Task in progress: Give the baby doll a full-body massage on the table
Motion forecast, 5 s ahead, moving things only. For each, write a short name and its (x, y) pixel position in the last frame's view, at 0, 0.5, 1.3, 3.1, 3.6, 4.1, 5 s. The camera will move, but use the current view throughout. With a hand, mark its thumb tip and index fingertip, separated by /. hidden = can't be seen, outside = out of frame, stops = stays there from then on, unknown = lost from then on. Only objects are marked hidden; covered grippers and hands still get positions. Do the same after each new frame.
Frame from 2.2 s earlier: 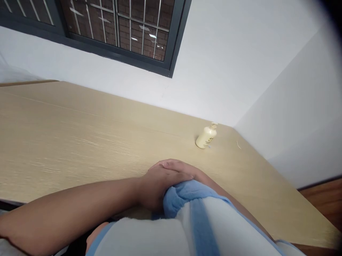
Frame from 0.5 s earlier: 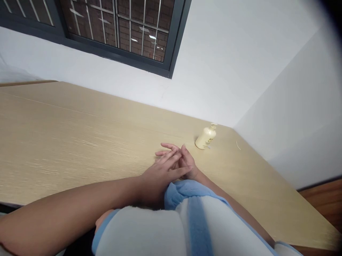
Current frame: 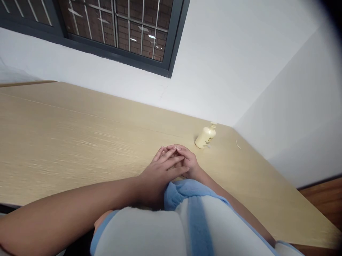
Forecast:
baby doll in blue and white outfit: (186, 219) (185, 219) (185, 218) (181, 168) (166, 155) (165, 154) (163, 163)
left hand: (175, 202)/(191, 168) (174, 199)/(189, 180) (174, 199)/(190, 181) (174, 162)/(176, 155) (164, 145)/(164, 142) (163, 146)/(154, 144) (156, 136)/(152, 140)
right hand: (176, 148)/(170, 148) (177, 151)/(171, 150) (178, 150)/(173, 155) unknown

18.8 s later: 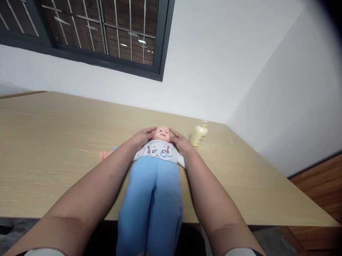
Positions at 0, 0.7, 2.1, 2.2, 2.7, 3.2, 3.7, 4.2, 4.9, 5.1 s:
left hand: (159, 134)/(160, 129) (161, 139)/(162, 130) (161, 140)/(161, 129) (161, 140)/(160, 128) (162, 139)/(163, 132) (159, 134)/(159, 130) (152, 135)/(155, 139) (172, 116)/(171, 119) (193, 117)/(197, 123) (194, 118)/(199, 122)
right hand: (169, 135)/(169, 129) (163, 141)/(164, 133) (163, 139)/(163, 132) (161, 140)/(163, 132) (163, 141)/(164, 133) (164, 139)/(169, 129) (170, 139)/(169, 137) (199, 129)/(202, 121) (202, 130)/(199, 119) (202, 130)/(200, 119)

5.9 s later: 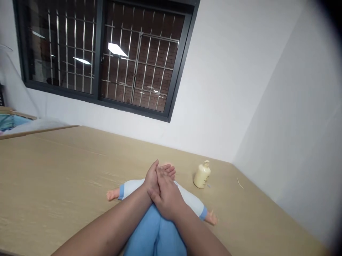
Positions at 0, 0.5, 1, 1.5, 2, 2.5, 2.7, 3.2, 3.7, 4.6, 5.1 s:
left hand: (159, 161)/(170, 165) (150, 160)/(162, 162) (147, 158)/(159, 160) (153, 160)/(171, 166) (147, 158)/(162, 161) (154, 161)/(166, 163) (149, 159)/(159, 160) (156, 162)/(170, 165) (147, 158)/(158, 159) (151, 160)/(161, 162) (154, 161)/(167, 165)
right hand: (149, 192)/(156, 169) (145, 214)/(150, 180) (149, 208)/(153, 182) (149, 203)/(156, 174) (144, 222)/(149, 185) (150, 202)/(156, 176) (150, 208)/(153, 183) (144, 216)/(153, 176) (148, 211)/(153, 183) (150, 201)/(157, 177) (143, 223)/(151, 180)

